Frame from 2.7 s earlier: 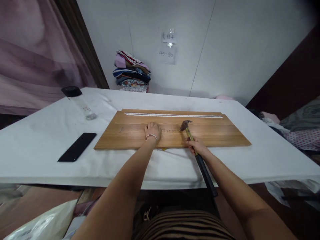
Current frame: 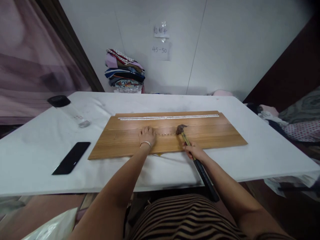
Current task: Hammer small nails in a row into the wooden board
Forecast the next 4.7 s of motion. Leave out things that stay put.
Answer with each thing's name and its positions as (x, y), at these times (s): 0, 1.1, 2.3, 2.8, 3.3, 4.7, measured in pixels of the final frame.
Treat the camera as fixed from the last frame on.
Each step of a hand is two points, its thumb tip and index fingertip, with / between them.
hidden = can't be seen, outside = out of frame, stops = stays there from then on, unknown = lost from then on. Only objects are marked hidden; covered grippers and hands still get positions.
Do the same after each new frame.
claw hammer with black and yellow handle: (194, 158) (194, 158) (194, 157) (194, 157) (194, 158) (203, 143)
left hand: (154, 132)/(153, 130) (153, 132)/(153, 130) (151, 131)/(152, 129) (152, 131)/(153, 129) (152, 132)/(153, 129) (117, 135)/(117, 135)
right hand: (183, 147)/(184, 145) (183, 147)/(184, 144) (183, 146)/(184, 143) (183, 146)/(184, 144) (183, 147)/(184, 144) (198, 132)/(200, 131)

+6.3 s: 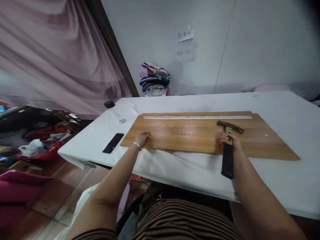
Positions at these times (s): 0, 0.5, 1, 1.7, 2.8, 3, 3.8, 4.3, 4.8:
claw hammer with black and yellow handle: (228, 146) (226, 146) (224, 146) (224, 146) (226, 146) (227, 148) (231, 148) (229, 148) (211, 158)
small metal nail: (150, 135) (188, 129) (197, 128) (197, 127) (192, 128) (192, 131) (192, 131) hidden hidden
left hand: (152, 134)/(150, 134) (185, 132)/(189, 129) (190, 134)/(197, 129) (191, 133)/(198, 128) (192, 134)/(193, 128) (192, 134)/(193, 132) (194, 134)/(194, 133) (166, 130)/(165, 128) (167, 130)/(165, 128)
right hand: (223, 133)/(228, 133) (223, 132)/(226, 132) (223, 133)/(226, 132) (222, 132)/(225, 131) (223, 133)/(226, 132) (223, 133)/(226, 131) (225, 133)/(226, 131) (219, 134)/(222, 133) (200, 144)/(203, 140)

